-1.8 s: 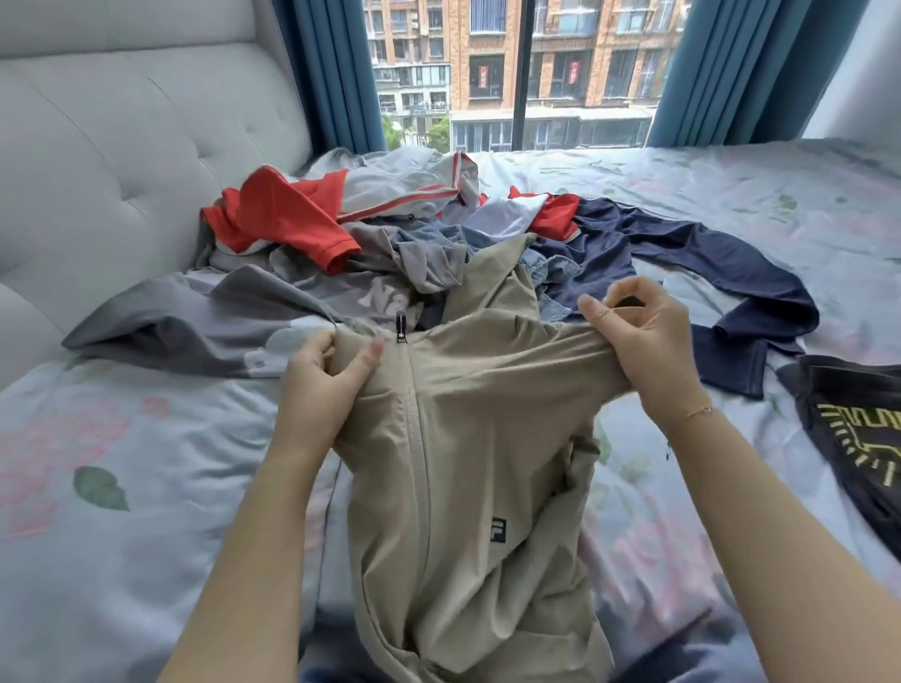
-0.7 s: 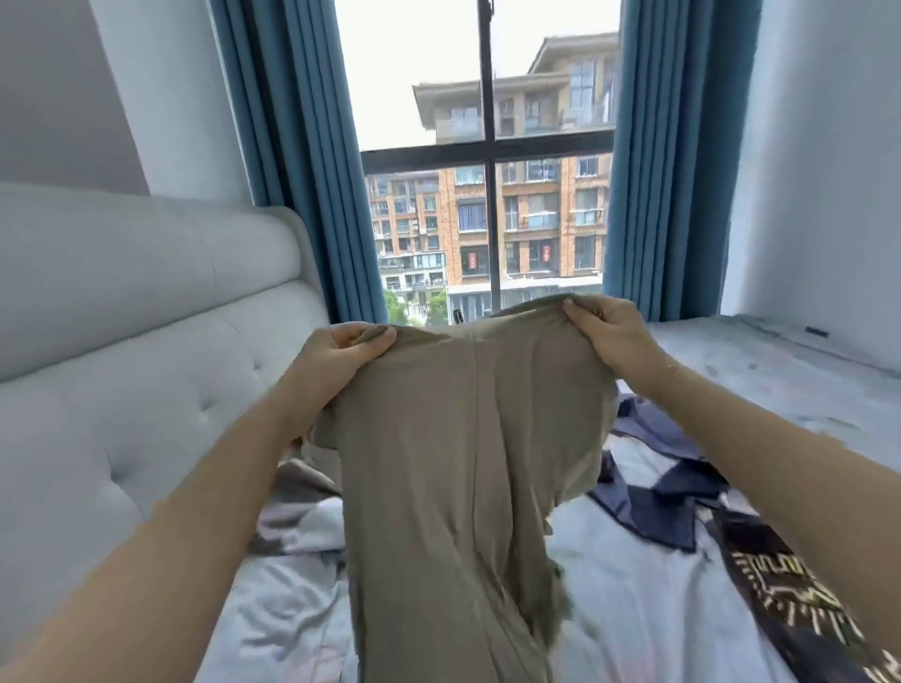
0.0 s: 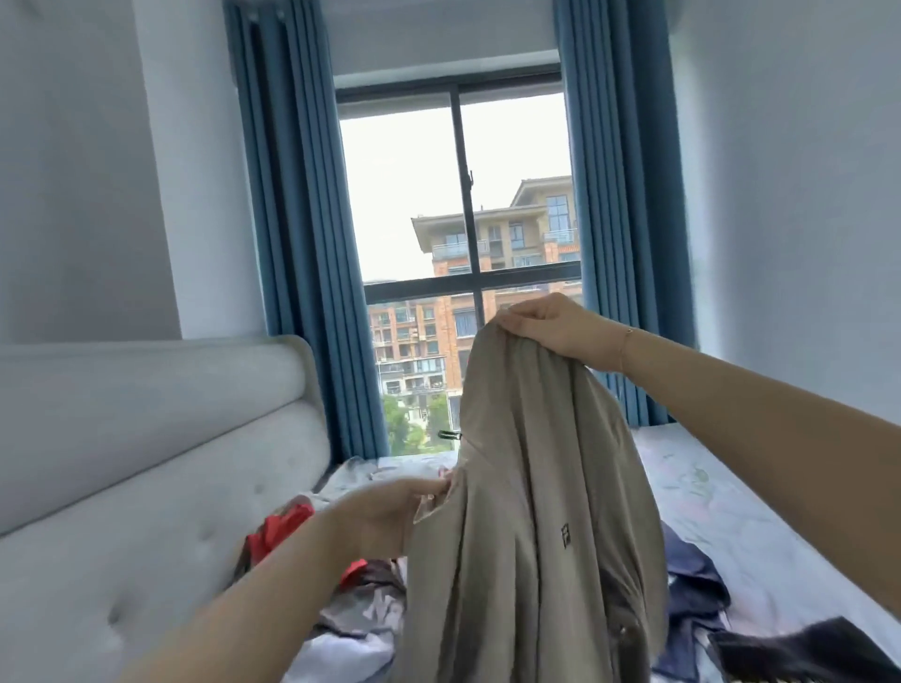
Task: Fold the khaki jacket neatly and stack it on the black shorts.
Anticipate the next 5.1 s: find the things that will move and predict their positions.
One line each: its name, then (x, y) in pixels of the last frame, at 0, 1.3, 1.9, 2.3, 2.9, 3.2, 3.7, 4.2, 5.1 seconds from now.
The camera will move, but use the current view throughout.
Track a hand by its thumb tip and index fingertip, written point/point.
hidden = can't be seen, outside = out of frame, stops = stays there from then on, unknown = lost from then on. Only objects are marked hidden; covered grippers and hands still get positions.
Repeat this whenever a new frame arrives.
khaki jacket: (535, 528) (528, 511) (548, 471) outside outside outside outside outside (415, 596)
left hand: (465, 497)/(474, 504) (419, 350)/(436, 350) (423, 364)/(425, 371) outside outside outside outside outside (265, 477)/(272, 469)
right hand: (495, 317)/(485, 329) (616, 349)/(631, 366) (592, 348)/(579, 342) outside outside outside outside outside (312, 608)/(303, 605)

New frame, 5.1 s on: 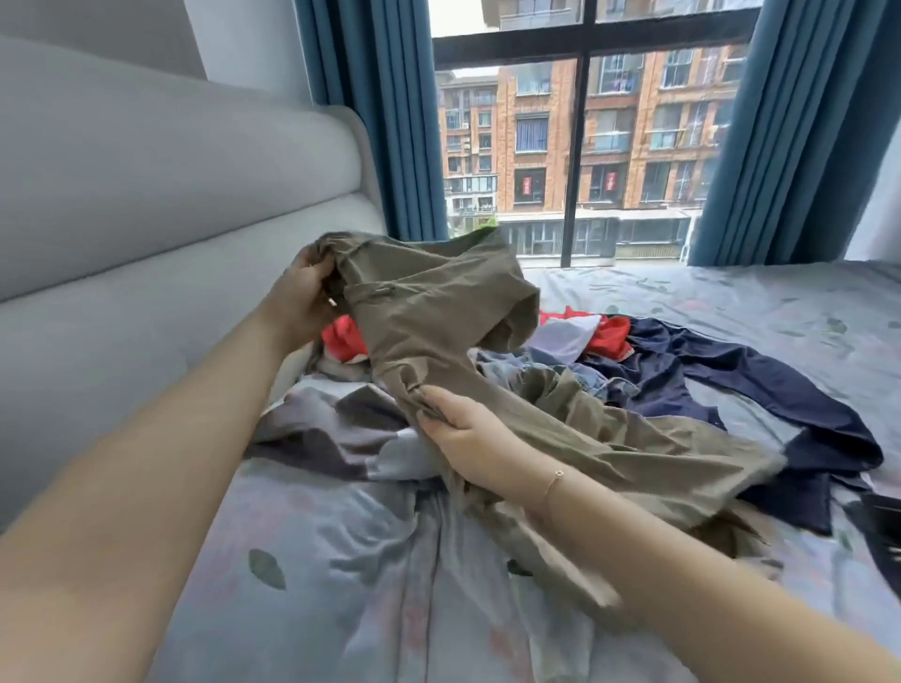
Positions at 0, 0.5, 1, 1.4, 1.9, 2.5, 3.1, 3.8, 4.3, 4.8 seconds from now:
khaki jacket: (542, 415) (457, 511) (464, 534) (448, 572) (420, 550) (483, 565) (536, 576) (513, 588) (558, 580) (600, 557)
left hand: (343, 251)/(351, 242) (250, 504)/(226, 497) (249, 637)/(254, 578) (321, 667)/(321, 593) (620, 640)/(614, 592) outside (621, 458)/(606, 444) (532, 500)/(519, 516) (645, 465)/(620, 463) (625, 364)/(638, 361)
right hand: (419, 412)/(405, 406) (293, 575)/(282, 542) outside/(475, 630) (581, 678)/(549, 667) (679, 590)/(703, 605) outside (708, 602)/(718, 587) (765, 613)/(759, 614) (712, 583)/(710, 571) (765, 554)/(764, 547)

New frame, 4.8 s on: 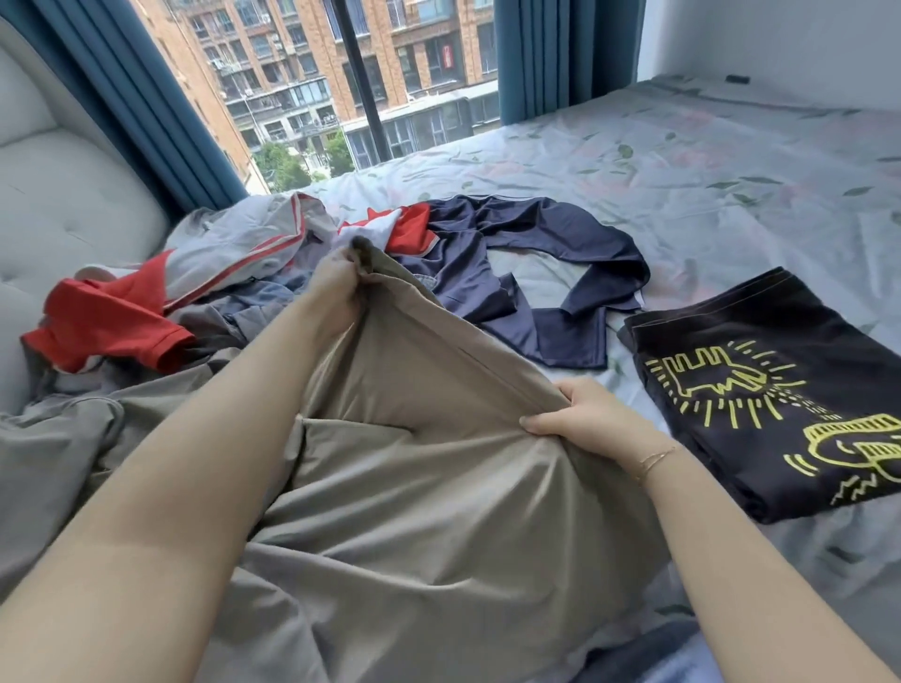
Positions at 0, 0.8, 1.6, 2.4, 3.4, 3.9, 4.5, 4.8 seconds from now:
khaki jacket: (366, 500) (259, 538) (211, 587) (22, 595) hidden hidden hidden hidden
left hand: (365, 263)/(374, 255) (449, 462)/(444, 425) (52, 610)/outside outside unknown
right hand: (522, 425)/(523, 418) (531, 444)/(524, 402) (125, 506)/(99, 484) outside outside unknown

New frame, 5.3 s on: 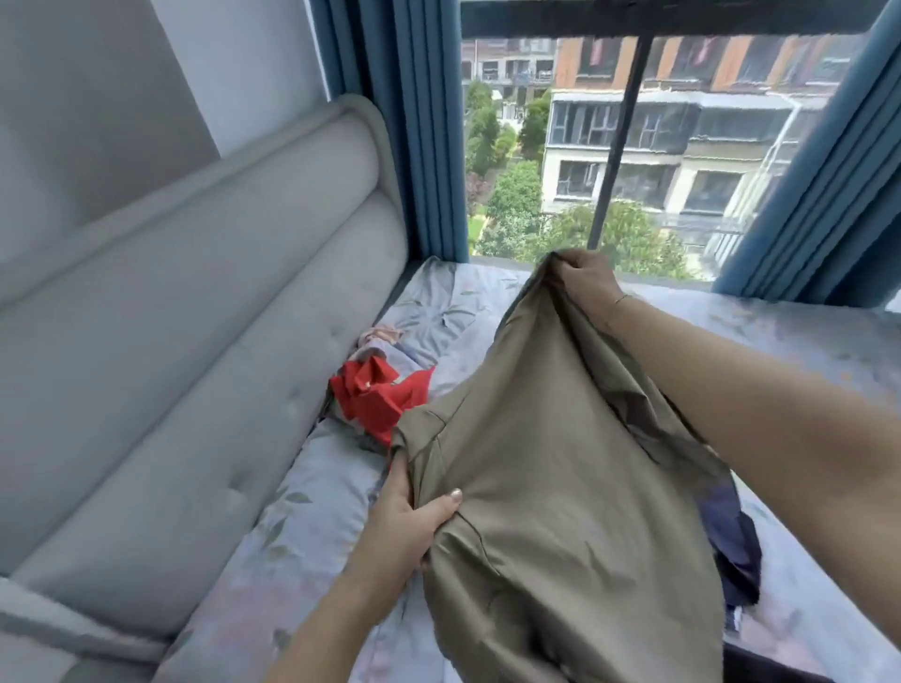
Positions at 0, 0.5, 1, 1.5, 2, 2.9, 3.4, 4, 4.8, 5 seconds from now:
khaki jacket: (563, 500) (379, 541) (380, 550) (395, 556) (434, 554) (409, 630) (409, 631) (408, 606) (414, 582) (412, 585)
left hand: (465, 491)/(437, 429) (265, 588)/(246, 555) (266, 609)/(239, 593) (421, 668)/(436, 652) outside/(498, 645) (423, 667)/(451, 644) outside (437, 593)/(432, 597) (419, 623)/(445, 591) (409, 622)/(439, 591)
right hand: (551, 270)/(539, 267) (329, 442)/(329, 448) (337, 482)/(334, 453) (506, 623)/(494, 602) (551, 653)/(576, 647) outside/(594, 675) outside (601, 614)/(594, 609) (560, 616)/(580, 632) (565, 621)/(569, 620)

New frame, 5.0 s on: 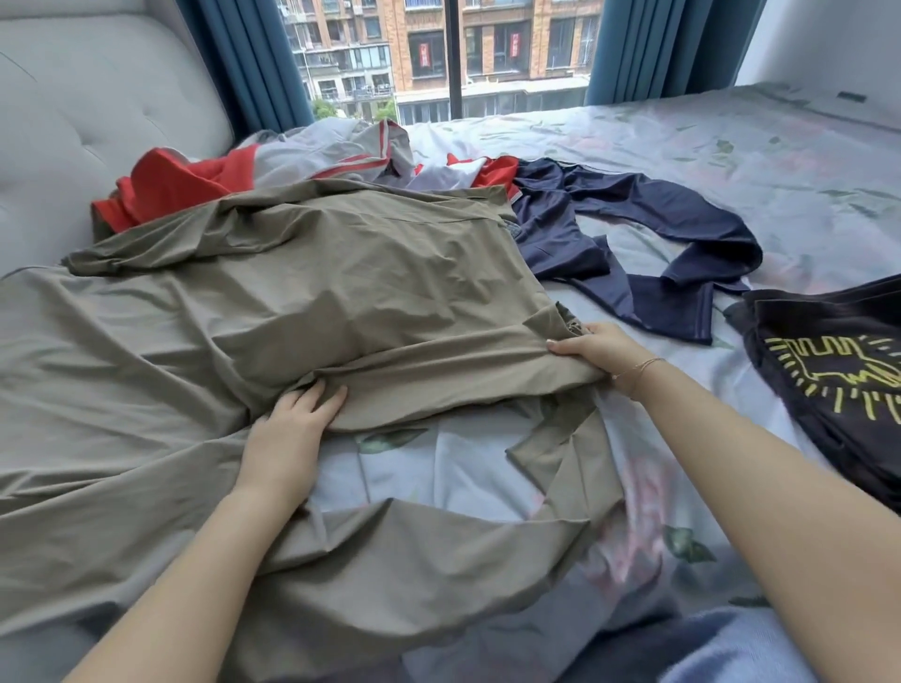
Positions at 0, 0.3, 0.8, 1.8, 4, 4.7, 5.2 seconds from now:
khaki jacket: (275, 373) (282, 393) (309, 427) (305, 429) (239, 439) (251, 413) (291, 405)
left hand: (289, 445)/(337, 390) (314, 488)/(392, 427) (430, 515)/(419, 482) (457, 500)/(462, 450) outside outside outside
right hand: (545, 351)/(551, 346) (626, 392)/(633, 385) (630, 423)/(627, 383) (604, 441)/(593, 393) (333, 229)/(344, 233) (312, 578)/(308, 513) (375, 501)/(389, 481)

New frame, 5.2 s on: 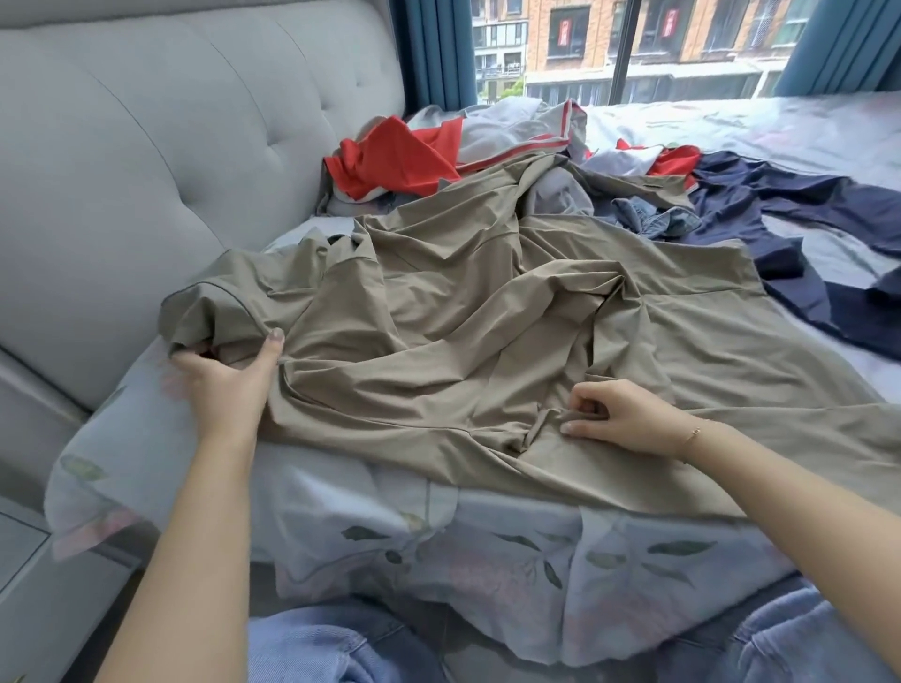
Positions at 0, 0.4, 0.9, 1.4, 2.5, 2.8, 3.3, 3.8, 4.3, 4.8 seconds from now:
khaki jacket: (514, 338) (505, 330) (504, 337) (504, 344) (531, 351) (534, 349) (531, 352) (527, 350) stops
left hand: (274, 334)/(218, 344) (216, 358)/(190, 377) (319, 396)/(302, 396) (259, 401)/(251, 379) (392, 341)/(407, 322) (385, 379)/(426, 356) (447, 405)/(451, 417) (480, 399)/(464, 407) (459, 391)/(446, 356) (651, 457)/(627, 401)
right hand: (562, 433)/(577, 420) (576, 389)/(589, 382) (526, 470)/(527, 454) (540, 453)/(547, 464) outside (876, 346)/(893, 336) (862, 436)/(898, 413) (849, 432)/(849, 407) (806, 399)/(810, 376) (815, 451)/(769, 390)

